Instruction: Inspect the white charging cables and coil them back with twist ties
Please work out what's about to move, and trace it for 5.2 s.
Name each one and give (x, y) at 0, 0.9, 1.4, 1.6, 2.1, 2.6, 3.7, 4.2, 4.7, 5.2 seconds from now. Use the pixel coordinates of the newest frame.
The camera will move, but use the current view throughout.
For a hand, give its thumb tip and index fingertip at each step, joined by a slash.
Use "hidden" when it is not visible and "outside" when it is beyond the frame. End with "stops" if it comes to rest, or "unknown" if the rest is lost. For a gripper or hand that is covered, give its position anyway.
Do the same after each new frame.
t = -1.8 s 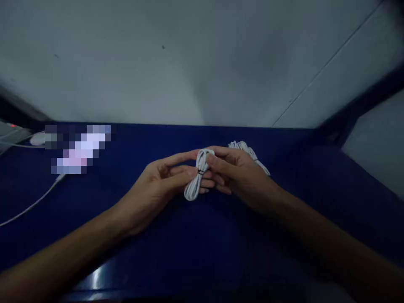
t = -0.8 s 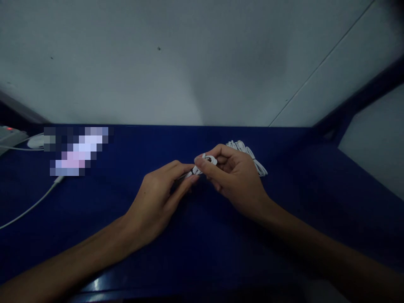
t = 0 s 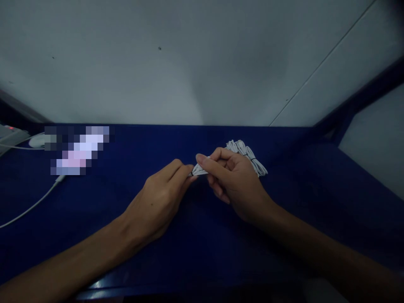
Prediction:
coiled white charging cable: (197, 171) (197, 169) (197, 171) (196, 170) (196, 170) (196, 172) (191, 169) (201, 169) (263, 149) (259, 156)
left hand: (193, 178)/(193, 181) (192, 177)/(200, 173) (195, 178)/(198, 173) (195, 178)/(198, 172) (196, 178)/(200, 174) (198, 179)/(198, 170) (192, 171)/(183, 148) (194, 167)/(190, 148) stops
right hand: (196, 160)/(209, 172) (192, 164)/(195, 166) (191, 164)/(195, 169) (191, 165)/(198, 169) (193, 166)/(198, 168) (194, 164)/(200, 171) (191, 170)/(189, 165) (194, 160)/(193, 169) (256, 140)/(262, 150) (250, 146)/(255, 150)

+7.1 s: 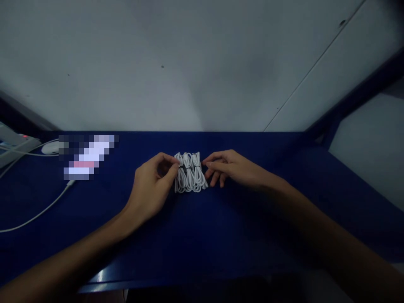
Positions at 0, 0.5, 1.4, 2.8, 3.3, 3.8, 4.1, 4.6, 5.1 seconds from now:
coiled white charging cable: (201, 171) hidden hidden (193, 172) (193, 172) (195, 175) (197, 176) (199, 179) hidden
coiled white charging cable: hidden hidden hidden hidden (193, 189) (193, 189) (193, 189) (193, 189) (195, 179)
coiled white charging cable: hidden hidden (176, 170) (123, 179) (123, 179) (142, 178) (143, 178) hidden hidden
bunch of coiled white cables: (188, 173) (186, 172) (181, 188) (181, 188) (181, 188) (181, 188) (181, 188) (181, 179) (183, 179)
left hand: (181, 164)/(180, 166) (165, 160)/(161, 155) (197, 218)/(191, 232) (198, 294)/(183, 279) (124, 146)/(120, 158) (142, 166)/(145, 153) (143, 165)/(135, 146) (186, 203)/(184, 154) (182, 198)/(186, 149)
right hand: (203, 163)/(200, 168) (177, 164)/(196, 143) (177, 166)/(188, 157) (127, 177)/(143, 162) (154, 166)/(154, 162) (158, 169)/(150, 160) (157, 165)/(152, 152) (188, 159)/(192, 155) (182, 172)/(191, 159)

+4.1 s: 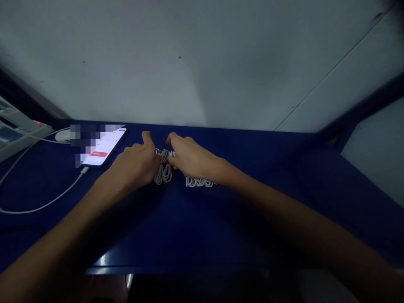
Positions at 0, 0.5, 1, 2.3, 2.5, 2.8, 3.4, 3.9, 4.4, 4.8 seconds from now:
coiled white charging cable: (211, 170) (213, 173) hidden hidden hidden (227, 181) stops
coiled white charging cable: (208, 183) (208, 183) (209, 173) (216, 180) (215, 181) (215, 174) (204, 167) (198, 167) (162, 162) (145, 179)
bunch of coiled white cables: (195, 181) (195, 171) (196, 172) (198, 177) (198, 177) (199, 176) (165, 159) (163, 166) stops
left hand: (157, 156)/(148, 136) (202, 195)/(199, 148) (196, 191)/(202, 142) (205, 192)/(208, 145) (205, 192)/(206, 146) (207, 193)/(211, 147) (175, 172)/(179, 121) (165, 182)/(176, 135) (156, 132)/(162, 112) (166, 141)/(156, 131)
right hand: (172, 157)/(166, 144) (203, 152)/(205, 149) (197, 165)/(204, 153) (204, 164)/(203, 165) (206, 168)/(204, 168) (209, 162)/(204, 158) (199, 156)/(195, 152) (193, 154)/(190, 151) (161, 142)/(161, 139) (201, 139)/(202, 146)

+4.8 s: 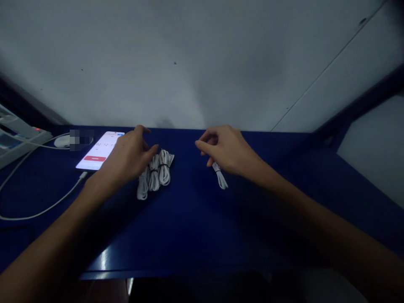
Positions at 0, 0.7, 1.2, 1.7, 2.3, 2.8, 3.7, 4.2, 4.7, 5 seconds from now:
coiled white charging cable: (220, 176) (223, 168) (222, 167) (220, 172) (216, 179) (216, 179) (217, 167) (226, 163) (237, 154) (231, 157)
coiled white charging cable: (143, 183) (139, 171) (163, 164) (163, 164) (162, 160) (155, 163) (158, 164) hidden hidden hidden
bunch of coiled white cables: (159, 170) (159, 170) (159, 170) (163, 167) (153, 165) (157, 168) (160, 166) (170, 161) stops
left hand: (164, 145)/(154, 135) (156, 160)/(140, 150) (172, 165)/(152, 132) (164, 186)/(161, 135) (158, 181)/(153, 132) (158, 182)/(155, 136) (157, 186)/(155, 137) (215, 173)/(208, 134) (228, 160)/(235, 160) (229, 165)/(237, 165)
right hand: (197, 142)/(198, 149) (218, 162)/(216, 152) (218, 164)/(215, 157) (185, 158)/(187, 150) (155, 142)/(159, 139) (154, 152)/(153, 148) (207, 165)/(211, 155) (217, 163)/(213, 149) (228, 159)/(224, 146) (225, 163)/(220, 159)

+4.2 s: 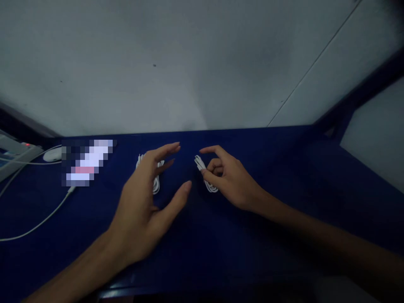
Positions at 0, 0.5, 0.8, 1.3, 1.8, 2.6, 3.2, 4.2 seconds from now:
coiled white charging cable: (206, 174) (213, 166) (208, 169) stops
left hand: (190, 188)/(181, 146) (210, 170)/(219, 168) (210, 176)/(220, 174) (213, 179)/(220, 174) (210, 178)/(222, 172) (211, 178)/(221, 173) (212, 186)/(213, 181) (207, 174)/(213, 166)
right hand: (201, 172)/(198, 156) (210, 168)/(206, 153) (209, 172)/(204, 167) (217, 173)/(211, 169) (212, 176)/(212, 176) (214, 173)/(211, 174) (206, 184)/(208, 175) (206, 185)/(207, 172)

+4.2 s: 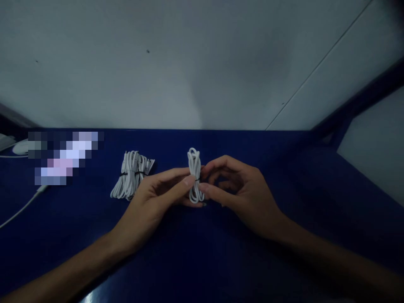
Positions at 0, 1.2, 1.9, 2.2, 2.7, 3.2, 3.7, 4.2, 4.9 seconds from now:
left hand: (198, 179)/(206, 170) (200, 191)/(203, 184) (197, 190)/(202, 186) (199, 188)/(202, 182) (197, 180)/(201, 185) (200, 189)/(207, 180) (196, 184)/(197, 181) (194, 179)/(204, 182) (203, 190)/(198, 186)
right hand: (197, 192)/(200, 176) (200, 187)/(202, 198) (201, 188)/(199, 205) (200, 191)/(197, 197) (209, 186)/(204, 191) (201, 182)/(200, 203) (201, 189)/(202, 194) (207, 191)/(199, 192) (206, 187)/(204, 194)

